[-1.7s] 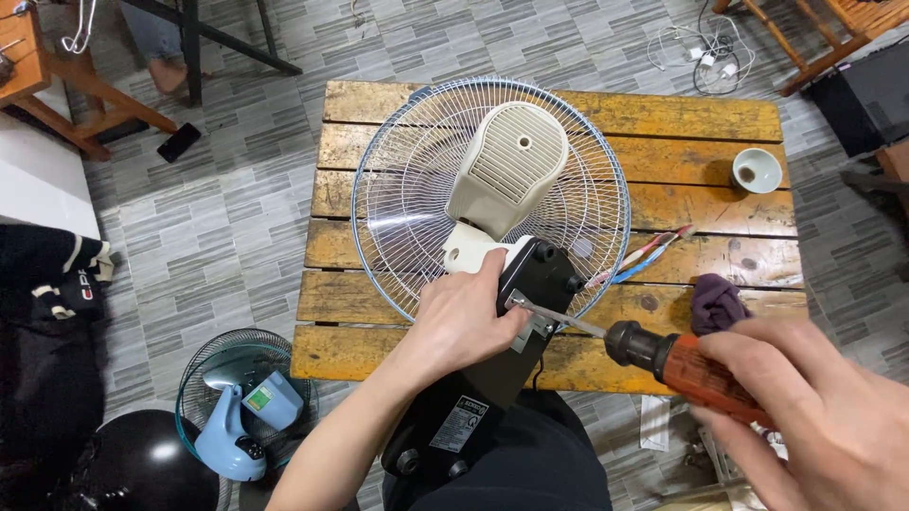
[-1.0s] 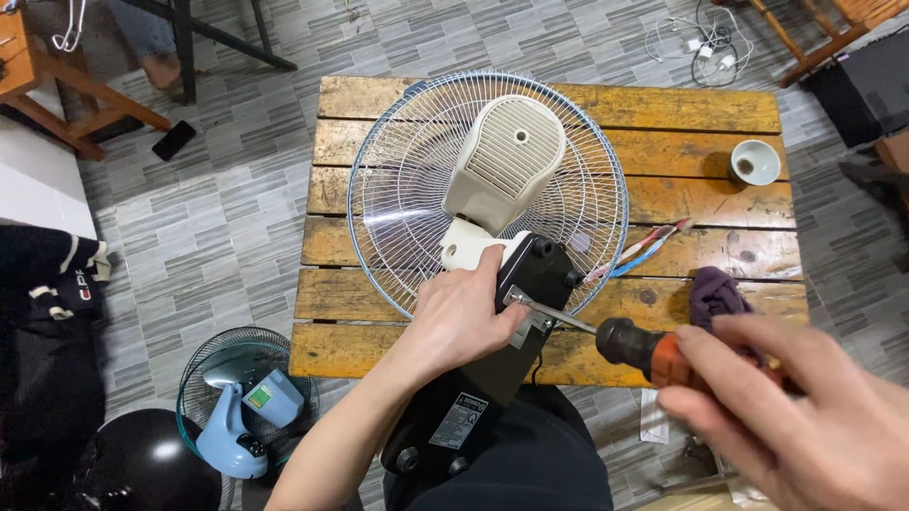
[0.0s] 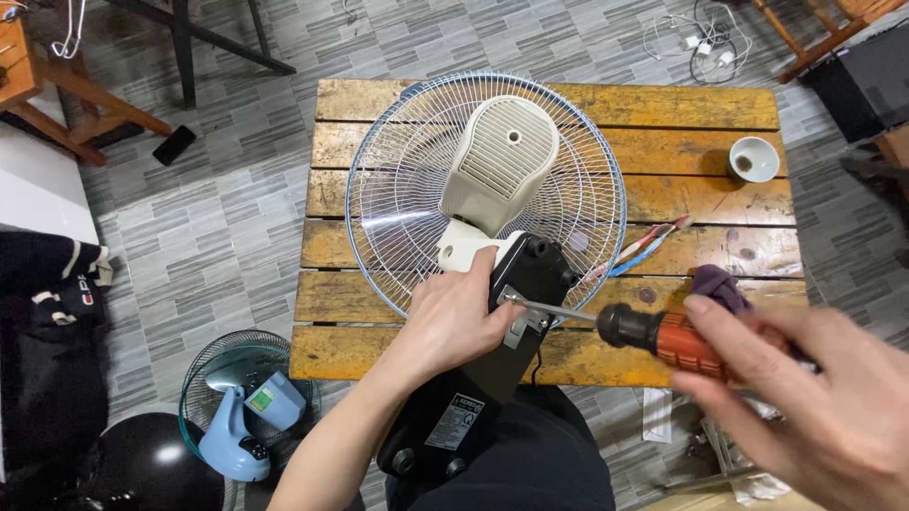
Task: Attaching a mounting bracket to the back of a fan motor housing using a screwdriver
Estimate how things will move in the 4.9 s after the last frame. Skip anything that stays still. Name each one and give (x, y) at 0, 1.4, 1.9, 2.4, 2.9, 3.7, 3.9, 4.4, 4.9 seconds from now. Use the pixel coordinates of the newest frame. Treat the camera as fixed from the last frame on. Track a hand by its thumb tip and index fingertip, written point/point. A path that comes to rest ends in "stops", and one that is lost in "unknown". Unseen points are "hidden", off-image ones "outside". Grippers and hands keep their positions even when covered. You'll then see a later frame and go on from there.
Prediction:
orange and black screwdriver: (639, 329) (646, 353) (659, 341) (649, 340) (638, 340) (629, 350) (627, 350) (636, 344) (636, 343)
right hand: (686, 375)/(695, 303) (677, 376)/(677, 348) (759, 401)/(688, 372) (740, 373)/(675, 369) (718, 364)/(662, 370) (674, 382)/(640, 382) (656, 355)/(640, 361) (682, 389)/(688, 324) (697, 388)/(704, 340)

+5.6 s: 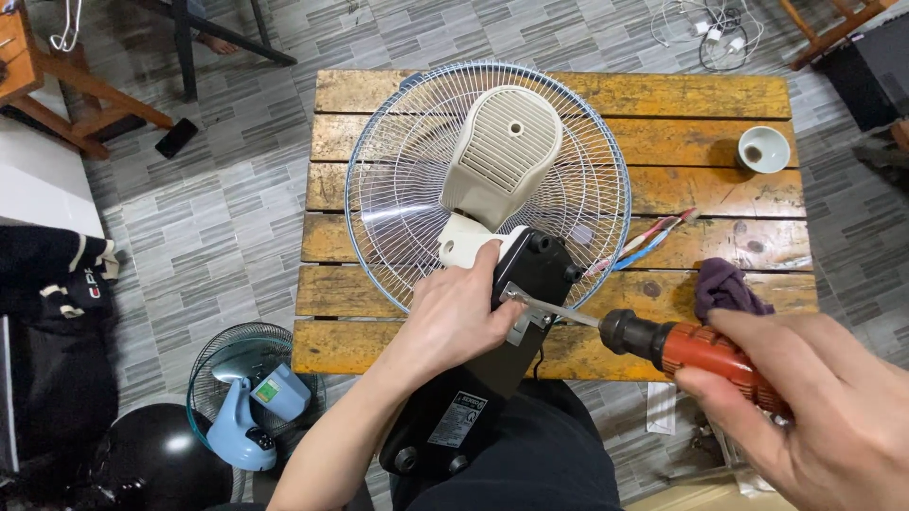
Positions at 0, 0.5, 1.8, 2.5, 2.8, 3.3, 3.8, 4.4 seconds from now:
orange and black screwdriver: (642, 338) (640, 338) (635, 351) (638, 338) (640, 340) (644, 341) (631, 354) (626, 347)
right hand: (689, 379)/(718, 314) (685, 387)/(696, 334) (646, 413)/(667, 349) (653, 390)/(703, 321) (676, 392)/(713, 328) (679, 389)/(712, 316) (661, 421)/(688, 351) (661, 395)/(668, 335)

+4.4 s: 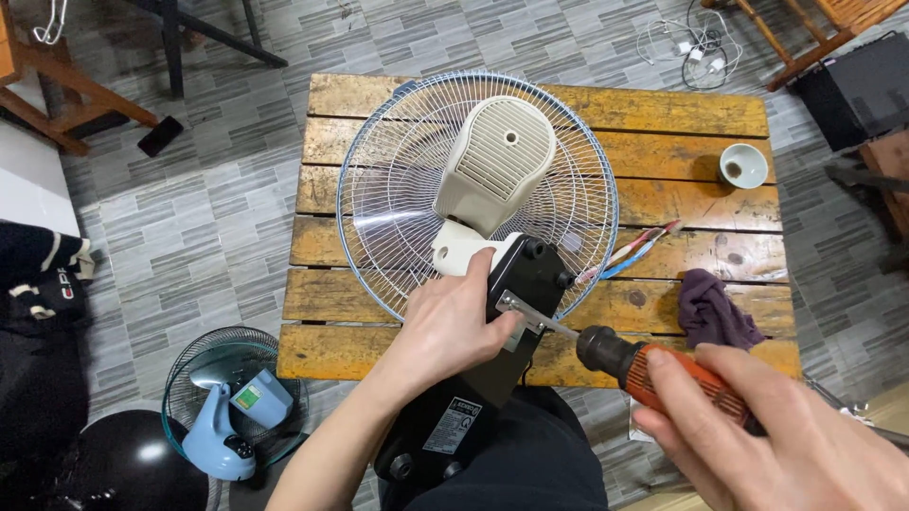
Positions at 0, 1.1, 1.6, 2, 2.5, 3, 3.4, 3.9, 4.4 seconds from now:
right hand: (651, 403)/(658, 345) (653, 398)/(696, 343) (635, 413)/(687, 341) (650, 415)/(686, 358) (627, 431)/(695, 349) (661, 407)/(704, 341) (641, 442)/(691, 354) (641, 422)/(675, 356) (664, 418)/(682, 371)

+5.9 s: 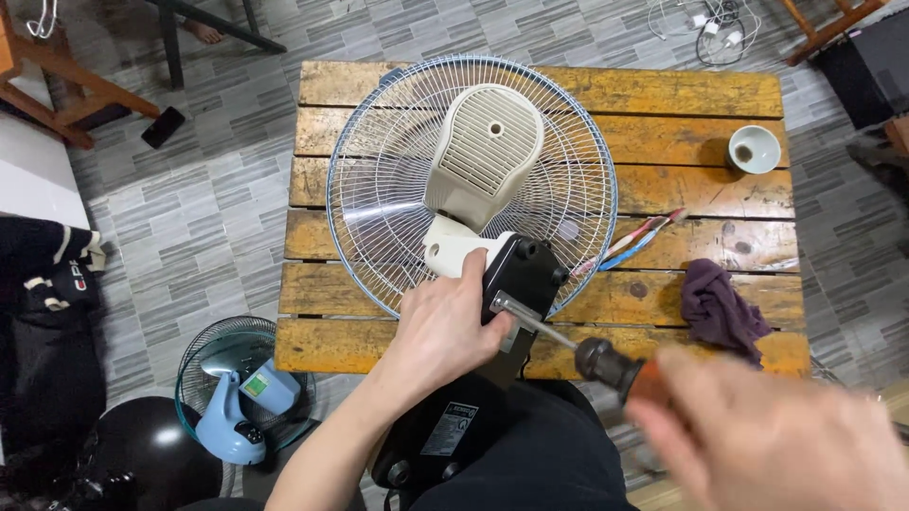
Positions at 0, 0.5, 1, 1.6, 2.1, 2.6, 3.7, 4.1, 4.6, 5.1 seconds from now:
orange and black screwdriver: (618, 370) (697, 369) (670, 376) (664, 398) (664, 391) (660, 390) (659, 391) (657, 389) (650, 392) (647, 391)
left hand: (503, 313)/(476, 263) (510, 308)/(478, 250) (513, 327)/(481, 240) (505, 370)/(496, 224) (515, 357)/(494, 225) (516, 356)/(495, 229) stops
right hand: (634, 404)/(666, 368) (721, 417)/(743, 348) (702, 397)/(702, 375) (684, 424)/(688, 387) (690, 421)/(686, 392) (687, 418)/(681, 395) (688, 417)/(680, 397) (690, 408)/(674, 393) (704, 405)/(660, 393) (659, 412)/(662, 382)

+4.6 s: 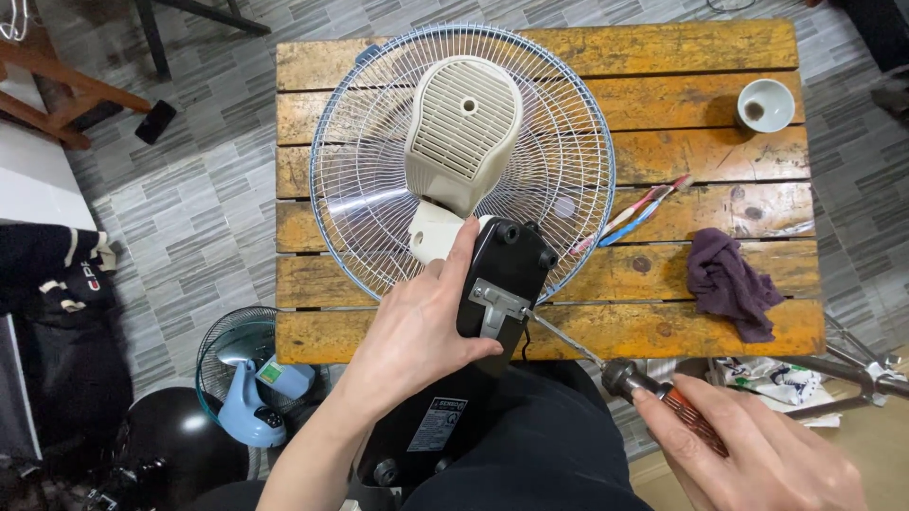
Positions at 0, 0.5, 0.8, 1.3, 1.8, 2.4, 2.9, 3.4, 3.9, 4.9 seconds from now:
orange and black screwdriver: (635, 386) (633, 384) (644, 381) (655, 384) (648, 393) (643, 386) (637, 379) (641, 371) (641, 374) (638, 380)
right hand: (693, 399)/(646, 387) (646, 405)/(648, 374) (654, 411)/(685, 362) (687, 423)/(675, 379) (689, 430)/(679, 385) (681, 424)/(673, 379) (653, 410)/(668, 374) (674, 411)/(683, 368) (682, 421)/(694, 378) (680, 432)/(689, 387)

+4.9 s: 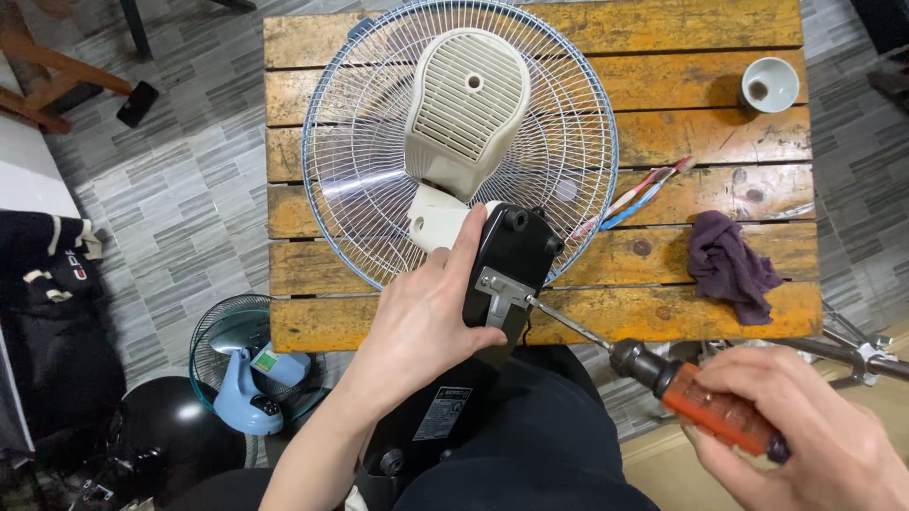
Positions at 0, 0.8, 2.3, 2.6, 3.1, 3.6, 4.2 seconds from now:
orange and black screwdriver: (648, 368) (648, 359) (652, 354) (651, 357) (650, 366) (663, 352) (656, 357)
left hand: (504, 341)/(478, 204) (506, 344)/(480, 206) (505, 345)/(479, 206) (504, 346)/(478, 204) (504, 344)/(480, 205) (508, 345)/(483, 209) (498, 293)/(479, 206)
right hand: (691, 420)/(701, 375) (689, 405)/(716, 351) (705, 391)/(717, 359) (696, 398)/(716, 353) (687, 422)/(701, 364) (716, 393)/(718, 361) (727, 399)/(699, 378)

